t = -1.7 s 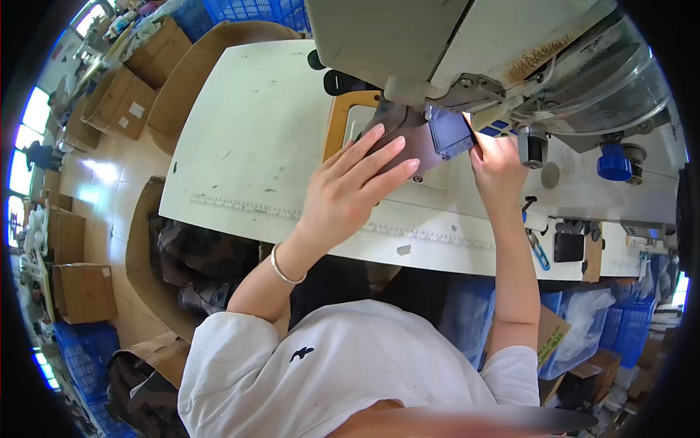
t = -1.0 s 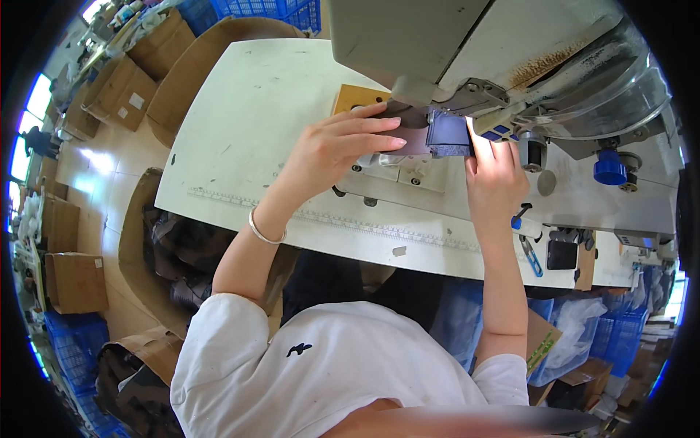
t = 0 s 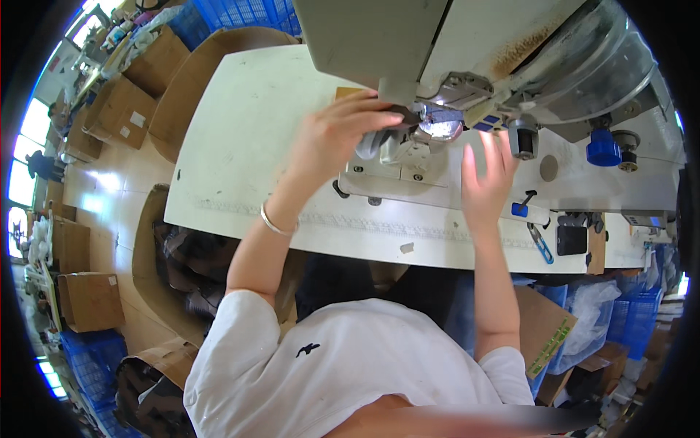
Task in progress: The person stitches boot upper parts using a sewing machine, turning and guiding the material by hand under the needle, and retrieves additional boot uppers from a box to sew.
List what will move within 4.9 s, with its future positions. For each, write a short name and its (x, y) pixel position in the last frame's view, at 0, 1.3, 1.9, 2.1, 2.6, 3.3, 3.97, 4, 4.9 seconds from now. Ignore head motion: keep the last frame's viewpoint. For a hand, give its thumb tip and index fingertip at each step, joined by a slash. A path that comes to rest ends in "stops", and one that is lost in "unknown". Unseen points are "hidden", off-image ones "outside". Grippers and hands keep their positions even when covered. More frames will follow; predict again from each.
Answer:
brown and black boot upper: (410, 116) (338, 156) (341, 162) (339, 163) (345, 144) (373, 130) (315, 193) (312, 194) (335, 238)
left hand: (368, 127)/(396, 120) (309, 186)/(340, 158) (318, 194)/(344, 161) (315, 195)/(341, 163) (299, 158)/(343, 126) (316, 110)/(334, 73) (261, 211)/(261, 167) (257, 221)/(256, 179) (360, 165)/(342, 182)
right hand: (468, 149)/(472, 134) (409, 188)/(394, 182) (417, 192)/(403, 188) (406, 233)/(398, 231) (411, 209)/(398, 214) (431, 146)/(412, 156) (380, 227)/(387, 207) (367, 230)/(378, 206) (353, 236)/(372, 215)

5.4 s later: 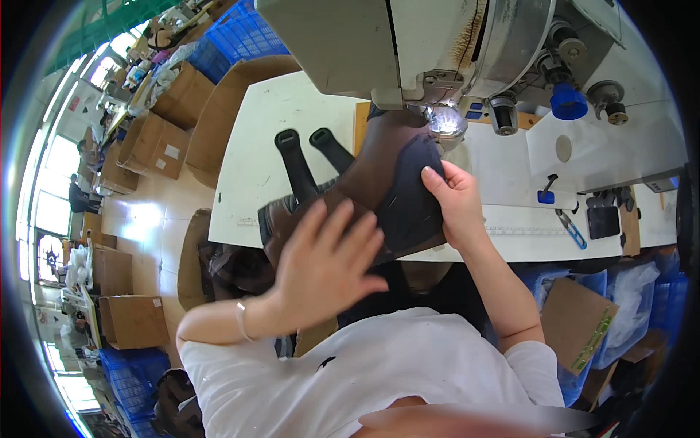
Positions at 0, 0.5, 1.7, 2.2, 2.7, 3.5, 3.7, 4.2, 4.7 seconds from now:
brown and black boot upper: (366, 197) (354, 176) (355, 168) (348, 130) (349, 118) hidden hidden hidden hidden
brown and black boot upper: hidden hidden hidden hidden hidden (264, 329) (264, 329) (229, 325) (245, 295)
left hand: (363, 276)/(380, 239) (332, 210)/(356, 187) (347, 210)/(365, 188) (346, 162)/(364, 127) (347, 139)/(364, 110) (244, 284)/(229, 292) (294, 306)/(266, 300) (205, 317)/(203, 314) (236, 242)/(242, 229)
right hand: (424, 169)/(414, 168) (429, 145)/(420, 141) (430, 208)/(425, 200) (436, 151)/(430, 145) (459, 191)/(453, 187) (462, 188)/(456, 186) (467, 188)/(462, 184) (458, 190)/(453, 186) (345, 256)/(323, 251)

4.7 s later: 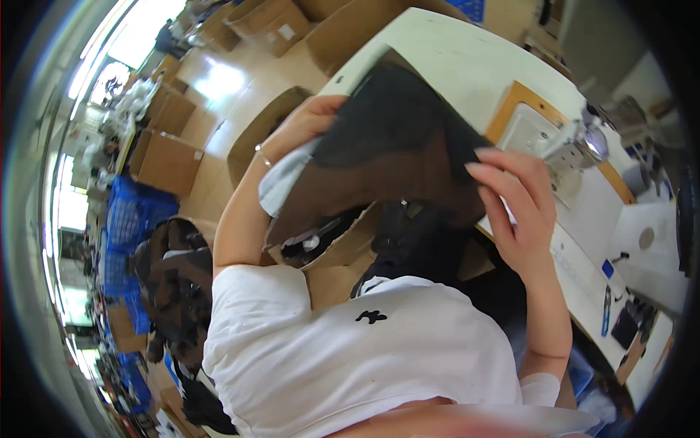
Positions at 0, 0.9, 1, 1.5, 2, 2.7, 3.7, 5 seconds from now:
brown and black boot upper: (377, 159) (528, 180) (494, 193) (505, 240) (508, 237) (504, 241) (524, 193) (514, 202)
left hand: (351, 120)/(363, 113) (393, 139)/(408, 98) (449, 160)/(460, 135) (544, 194)/(532, 201) (552, 211)/(548, 197) (532, 233)/(529, 233) (575, 131)/(570, 128) (564, 132)/(565, 131)
right hand: (483, 188)/(479, 168) (469, 193)/(552, 146) (491, 210)/(556, 190) (555, 236)/(577, 228) (557, 250)/(573, 257) (554, 229)/(566, 229) (603, 148)/(620, 175) (578, 167)/(572, 162)

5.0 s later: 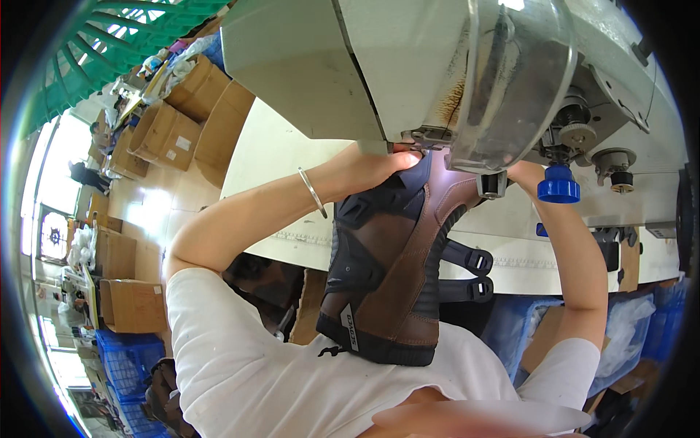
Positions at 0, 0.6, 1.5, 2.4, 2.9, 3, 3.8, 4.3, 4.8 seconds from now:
brown and black boot upper: (396, 252) (401, 249) (411, 248) (425, 251) (413, 242) (414, 240) (408, 237) (406, 238) (410, 230)
left hand: (413, 161)/(419, 153) (413, 164)/(417, 155) (421, 159)/(420, 156) (413, 163)/(428, 168) (422, 175)/(436, 148) (421, 178)/(436, 145) (417, 172)/(431, 142) (417, 160)/(421, 138) (405, 129)/(412, 113)
right hand: (465, 159)/(459, 157) (473, 161)/(468, 161) (495, 151)/(501, 136) (457, 316)/(456, 298) (434, 314)/(428, 297) (435, 311)/(429, 293) (423, 313)/(419, 291) (424, 304)/(419, 281) (437, 290)/(434, 264)

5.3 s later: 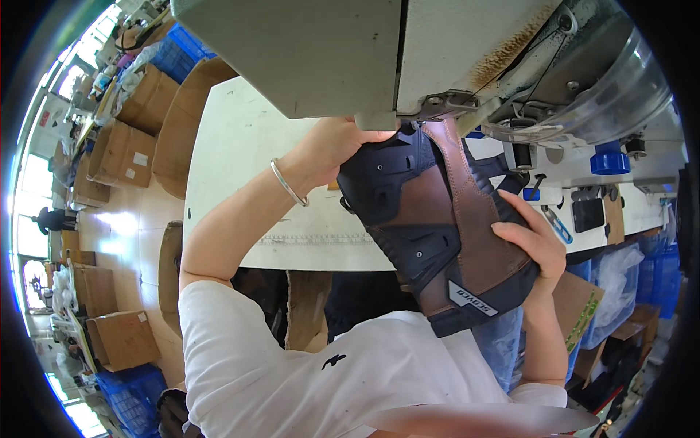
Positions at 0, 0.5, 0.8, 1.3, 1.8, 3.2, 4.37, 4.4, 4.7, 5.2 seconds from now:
brown and black boot upper: (435, 214) (438, 212) (438, 207) (442, 200) (444, 190) (452, 158) (451, 155) (452, 155) (442, 154) (414, 163)
left hand: (393, 130)/(395, 115) (389, 120)/(390, 107) (388, 106)/(389, 102) (382, 95)/(383, 91) (381, 88)/(381, 89) (369, 118)/(383, 118) (371, 122)/(381, 117) (371, 122)/(381, 117) (370, 135)/(377, 149) (385, 153)/(385, 124)
right hand: (493, 249)/(497, 225) (495, 237)/(498, 215) (496, 229)/(500, 206) (502, 216)/(504, 188) (512, 196)/(507, 166) (523, 196)/(530, 176) (533, 174)/(538, 155) (534, 173)/(539, 154) (538, 150)/(540, 131) (500, 105)/(503, 92)

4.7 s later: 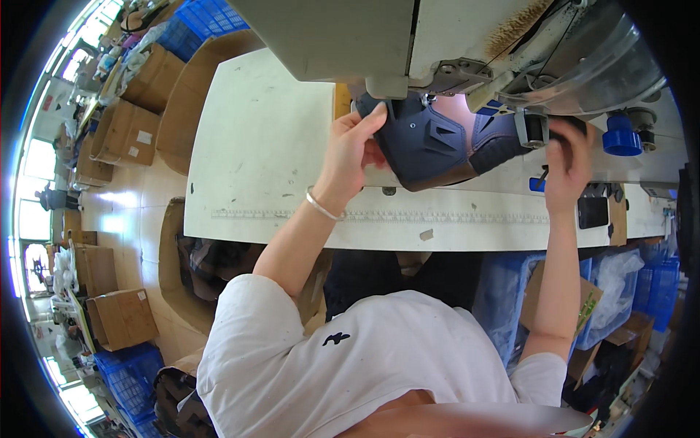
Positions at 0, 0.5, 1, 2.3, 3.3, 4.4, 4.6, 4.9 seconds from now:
brown and black boot upper: (454, 134) (426, 141) (418, 138) (385, 136) (406, 134) (415, 125) stops
left hand: (382, 111)/(388, 125) (397, 129)/(398, 99) (400, 126)/(403, 106) (395, 161)/(409, 144) (361, 129)/(384, 116) (400, 201)/(424, 181) (400, 195)/(425, 174) (394, 190)/(425, 166)
right hand: (550, 139)/(553, 121) (514, 92)/(518, 80) (410, 167)/(412, 191) (482, 137)/(476, 144) (456, 160)/(452, 174) (481, 131)/(464, 110) (480, 127)/(463, 104) (473, 120)/(480, 116)

